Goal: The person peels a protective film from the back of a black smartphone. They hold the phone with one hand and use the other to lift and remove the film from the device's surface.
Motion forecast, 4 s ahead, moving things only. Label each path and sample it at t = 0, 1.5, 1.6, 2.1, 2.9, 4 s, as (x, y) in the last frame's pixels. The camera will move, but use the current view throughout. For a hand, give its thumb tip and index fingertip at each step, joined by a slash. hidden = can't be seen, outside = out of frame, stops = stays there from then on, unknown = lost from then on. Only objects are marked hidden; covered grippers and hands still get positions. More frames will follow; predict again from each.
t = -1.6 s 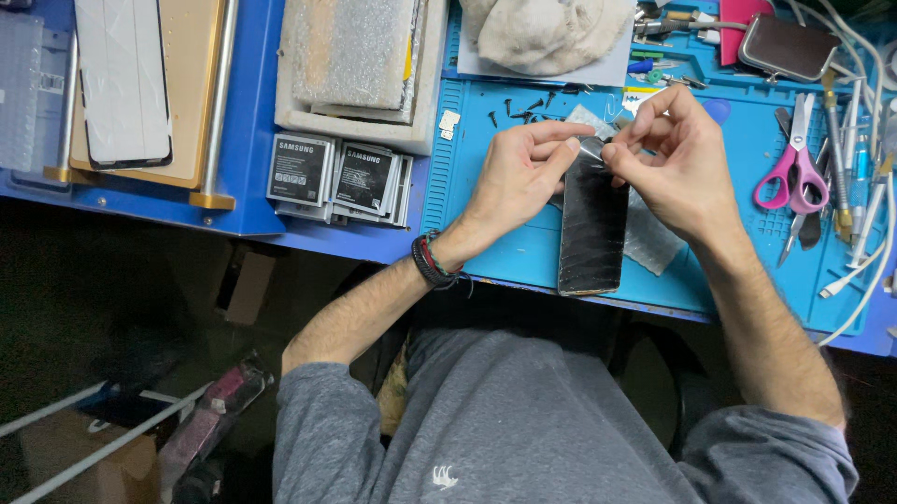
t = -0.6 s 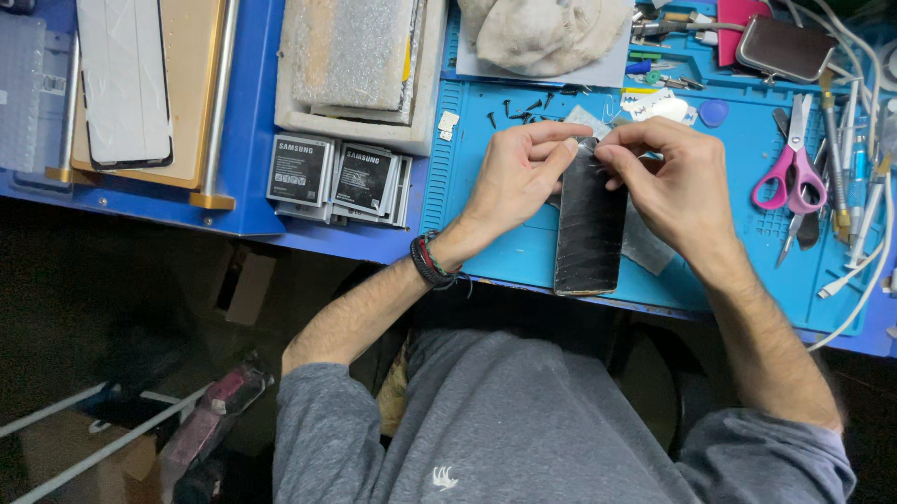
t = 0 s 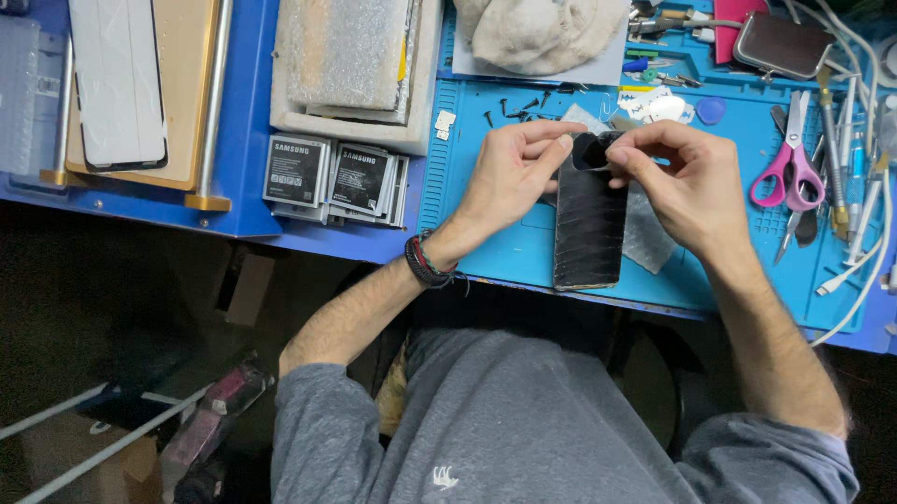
black smartphone: (591, 211) (599, 207) (605, 204) (598, 203) (602, 197) (603, 208)
right hand: (614, 148)/(615, 153) (671, 129)/(674, 131) (687, 118)/(696, 122) (643, 164)/(659, 122) (693, 157)/(731, 164) (707, 155)/(687, 153)

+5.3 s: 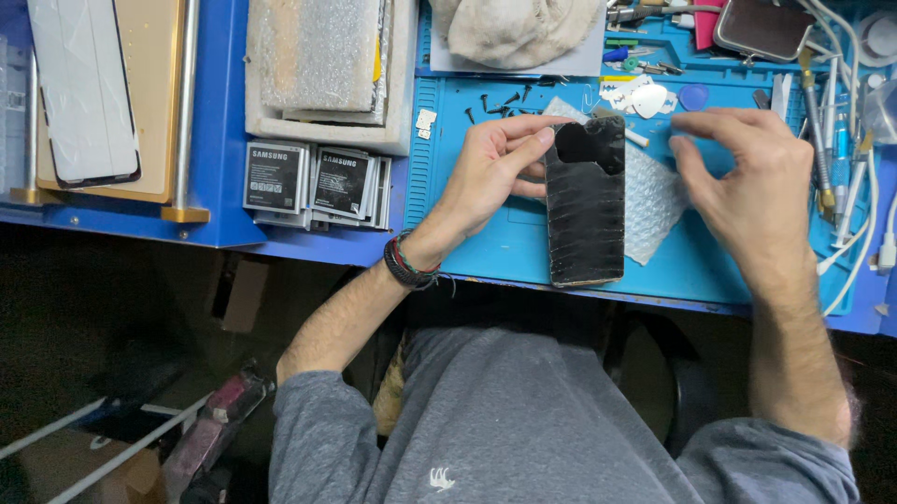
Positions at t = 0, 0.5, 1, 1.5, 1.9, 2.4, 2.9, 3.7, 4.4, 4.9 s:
black smartphone: (586, 203) (585, 210) (581, 219) (579, 221) (588, 213) stops
left hand: (551, 137)/(574, 122) (554, 141)/(579, 124) (558, 137)/(581, 100) (586, 136)/(578, 141) (578, 135)/(583, 142) (581, 136)/(578, 144) (577, 136)/(581, 140) (554, 136)/(572, 134) (581, 127)/(582, 139) (563, 139)/(575, 144)
right hand: (681, 138)/(676, 118) (605, 151)/(605, 117) (600, 135)/(598, 138) (596, 141)/(593, 138) (604, 137)/(602, 133) (595, 143)/(593, 133) (600, 142)/(597, 132) stops

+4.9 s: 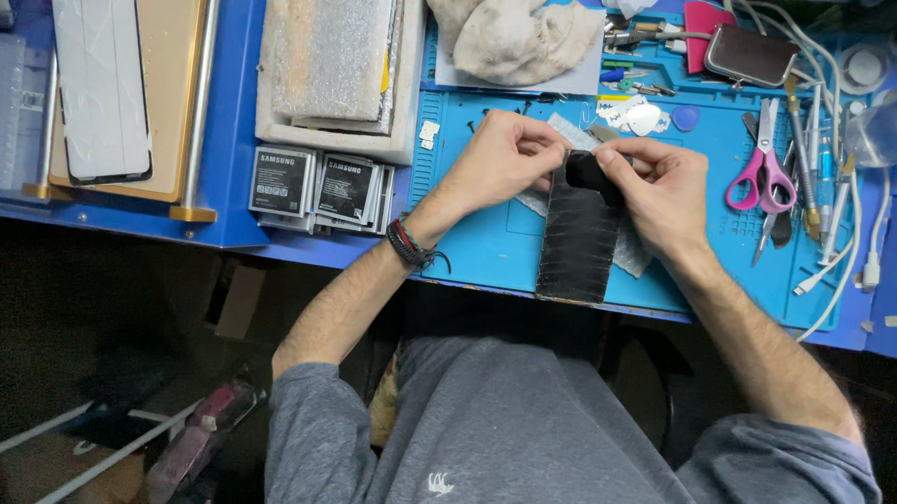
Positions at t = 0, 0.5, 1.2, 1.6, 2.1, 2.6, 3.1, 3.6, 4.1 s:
black smartphone: (580, 227) (583, 227) (584, 228) (587, 232) (586, 227) (588, 228) (595, 230) (586, 223) (558, 242)
left hand: (562, 153)/(573, 158) (563, 155)/(571, 154) (575, 128)/(583, 150) (564, 162)/(579, 160) (571, 158)/(579, 162) (575, 151)/(573, 165) (561, 160)/(580, 163) (570, 146)/(571, 158) (572, 153)/(575, 166)
right hand: (603, 157)/(599, 147) (608, 156)/(605, 148) (607, 154)/(604, 145) (602, 156)/(600, 148) (609, 150)/(606, 142) (608, 151)/(606, 143) (609, 153)/(609, 144) (621, 140)/(612, 137) (584, 173)/(584, 170)

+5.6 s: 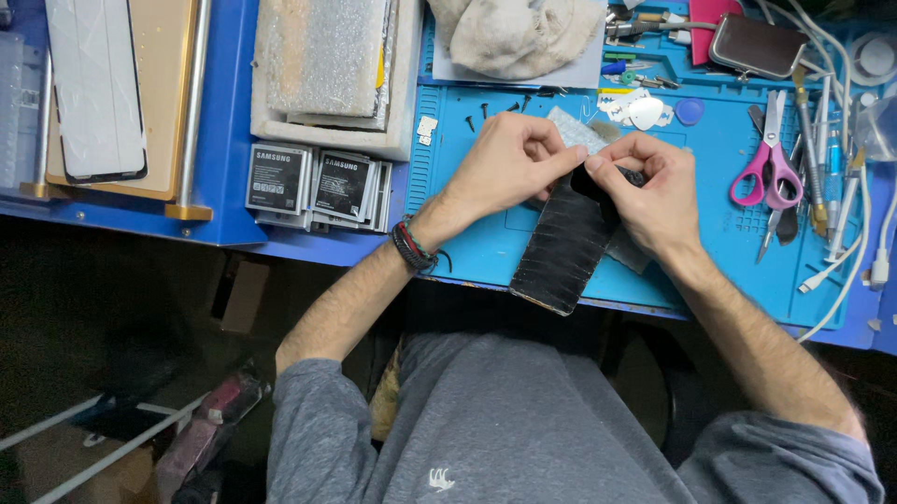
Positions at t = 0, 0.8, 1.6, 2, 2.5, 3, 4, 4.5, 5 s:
black smartphone: (570, 237) (569, 210) (531, 211) (526, 207) stops
left hand: (579, 153)/(569, 170) (588, 179)/(589, 153) (559, 179)/(582, 162) (557, 175)/(578, 160) (561, 177)/(580, 159) (563, 179)/(577, 165) (599, 169)/(584, 167) (581, 166)/(597, 160) (592, 155)/(592, 168)
right hand: (589, 160)/(593, 161) (620, 142)/(622, 150) (589, 156)/(590, 149) (603, 161)/(596, 162) (608, 157)/(610, 157) (648, 147)/(657, 168) (600, 182)/(587, 186) (598, 187)/(595, 177) (594, 185)/(591, 174)

